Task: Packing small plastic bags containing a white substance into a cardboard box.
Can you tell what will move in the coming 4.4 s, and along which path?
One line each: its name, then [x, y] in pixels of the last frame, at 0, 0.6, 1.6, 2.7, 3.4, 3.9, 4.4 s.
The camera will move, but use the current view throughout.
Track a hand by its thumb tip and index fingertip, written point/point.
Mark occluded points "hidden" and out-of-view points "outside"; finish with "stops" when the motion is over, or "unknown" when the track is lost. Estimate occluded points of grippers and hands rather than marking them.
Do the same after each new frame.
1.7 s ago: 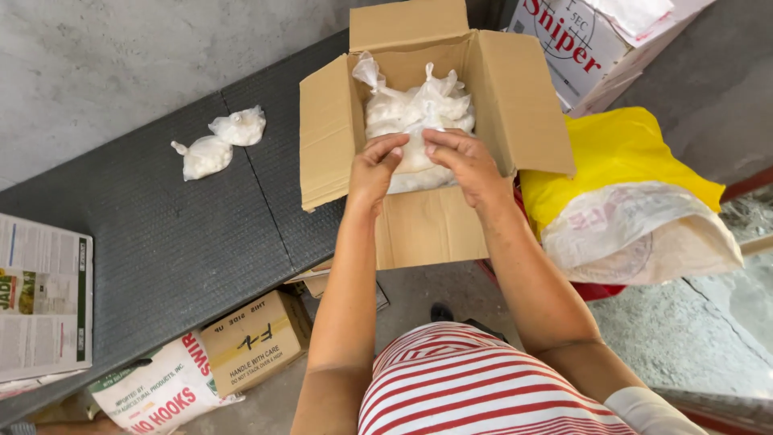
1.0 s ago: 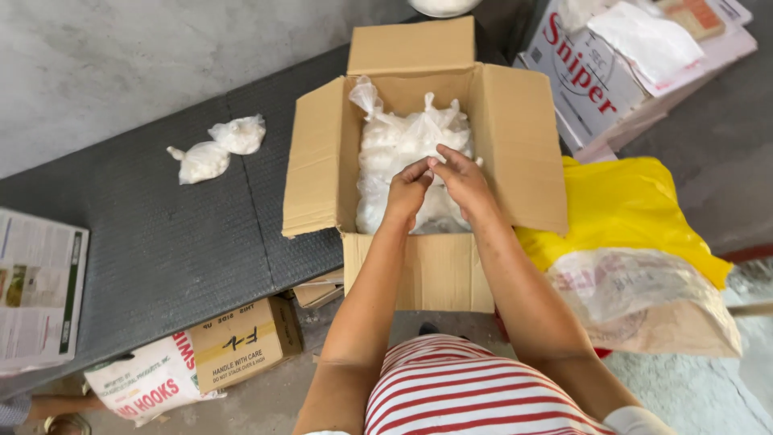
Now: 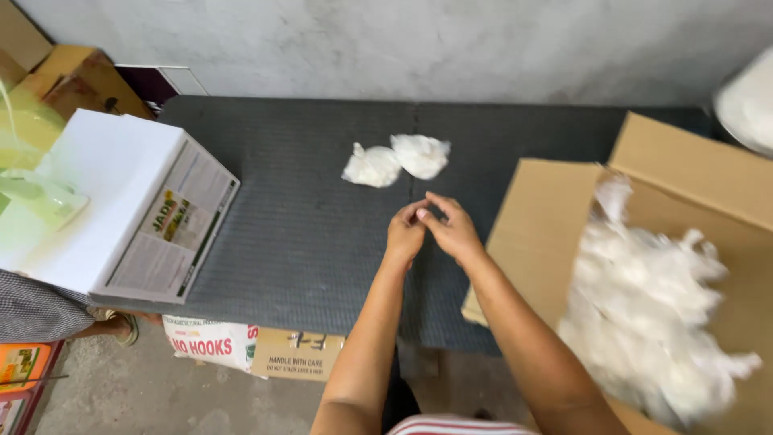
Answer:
small knotted bag of white substance: [372, 167] [372, 159] [377, 256] [410, 234] [640, 358] [641, 376] hidden
left hand: [424, 216]/[426, 200] [364, 180]/[361, 166] [360, 261]/[354, 250] [392, 241]/[389, 240] [649, 360]/[646, 357] [669, 372]/[673, 362] [645, 364]/[646, 353]
right hand: [421, 214]/[427, 194] [367, 177]/[372, 160] [385, 257]/[387, 256] [419, 244]/[424, 240] [682, 363]/[687, 356] [684, 375]/[687, 370] [648, 360]/[651, 351]

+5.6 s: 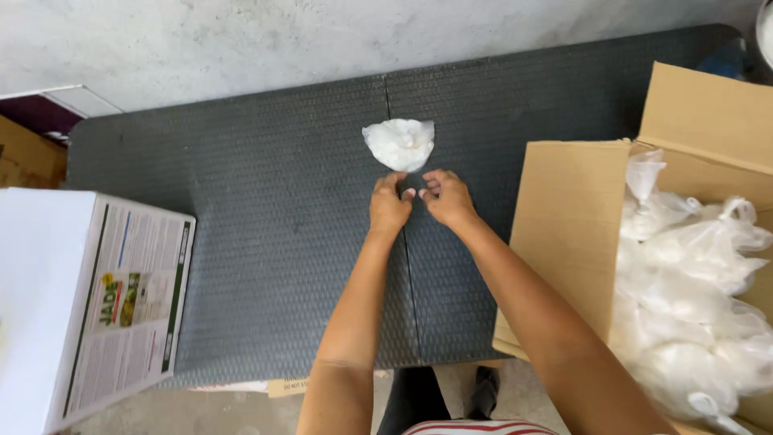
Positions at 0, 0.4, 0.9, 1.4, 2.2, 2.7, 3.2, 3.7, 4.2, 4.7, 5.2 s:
brown cardboard box with flaps: [670, 260] [670, 260] [670, 260] [670, 260] [670, 260] [670, 260] [670, 260] [670, 260] [670, 260] [670, 260] [681, 307]
small knotted bag of white substance: [400, 143] [408, 158] [420, 191] [530, 258] [702, 381] [675, 350] [696, 303] [648, 294] hidden hidden hidden
left hand: [411, 191]/[403, 176] [401, 184]/[404, 174] [412, 194]/[418, 179] [544, 309]/[556, 285] [744, 432]/[763, 408] [711, 398]/[730, 374] [741, 363]/[759, 333] [691, 338]/[682, 291] [699, 364]/[708, 321] [625, 430]/[630, 412] outside/[571, 410]
right hand: [423, 192]/[426, 177] [415, 193]/[413, 173] [426, 179]/[422, 178] [585, 309]/[575, 291] outside [758, 415]/[756, 392] outside [702, 298]/[696, 290] [713, 351]/[714, 330] outside outside

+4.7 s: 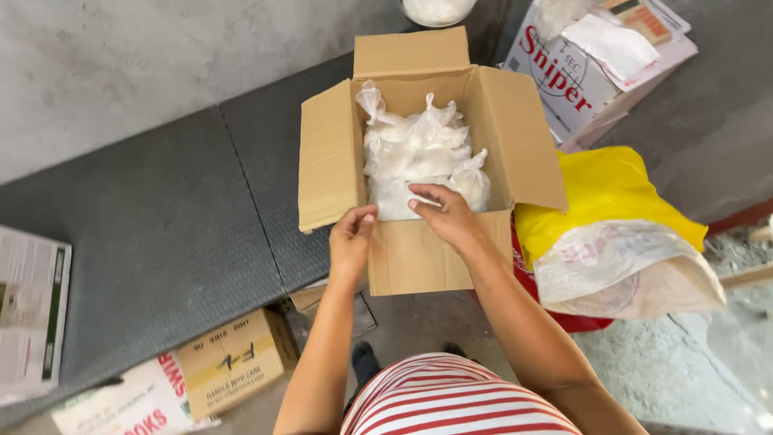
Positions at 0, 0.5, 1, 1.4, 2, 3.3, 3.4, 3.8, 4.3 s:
brown cardboard box with flaps: [429, 155] [431, 157] [437, 152] [428, 162] [425, 150] [415, 163] [410, 161] [415, 163] [422, 166]
left hand: [372, 218]/[375, 208] [356, 243]/[348, 231] [340, 194]/[354, 184] [362, 232]/[373, 236] [377, 218]/[381, 200] [450, 236]/[435, 183] [451, 235]/[435, 182] [448, 235]/[432, 184] [449, 241]/[433, 191]
right hand: [412, 204]/[411, 189] [456, 263]/[445, 233] [445, 242]/[439, 217] [411, 235]/[410, 209] [393, 203]/[391, 171] [457, 47]/[457, 51] [456, 47]/[455, 55] [458, 75]/[455, 62] [451, 139]/[464, 111]

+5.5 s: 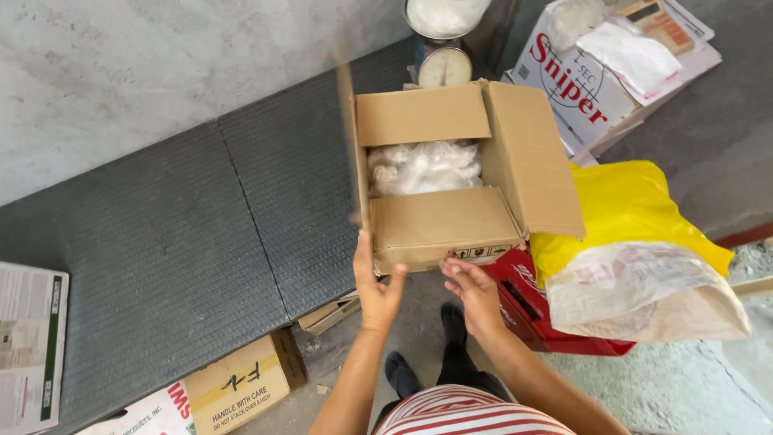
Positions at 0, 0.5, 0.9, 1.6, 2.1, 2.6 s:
brown cardboard box with flaps: [437, 172] [443, 171] [439, 168] [429, 165] [428, 162] [421, 164]
left hand: [405, 265]/[365, 234] [404, 276]/[391, 237] [404, 276]/[391, 236] [398, 278]/[385, 236] [400, 281]/[382, 235] [348, 187]/[322, 162]
right hand: [454, 268]/[448, 261] [497, 245]/[520, 234] [494, 233]/[522, 217] [470, 246]/[511, 219] [448, 234]/[478, 200] [475, 129]/[492, 118]

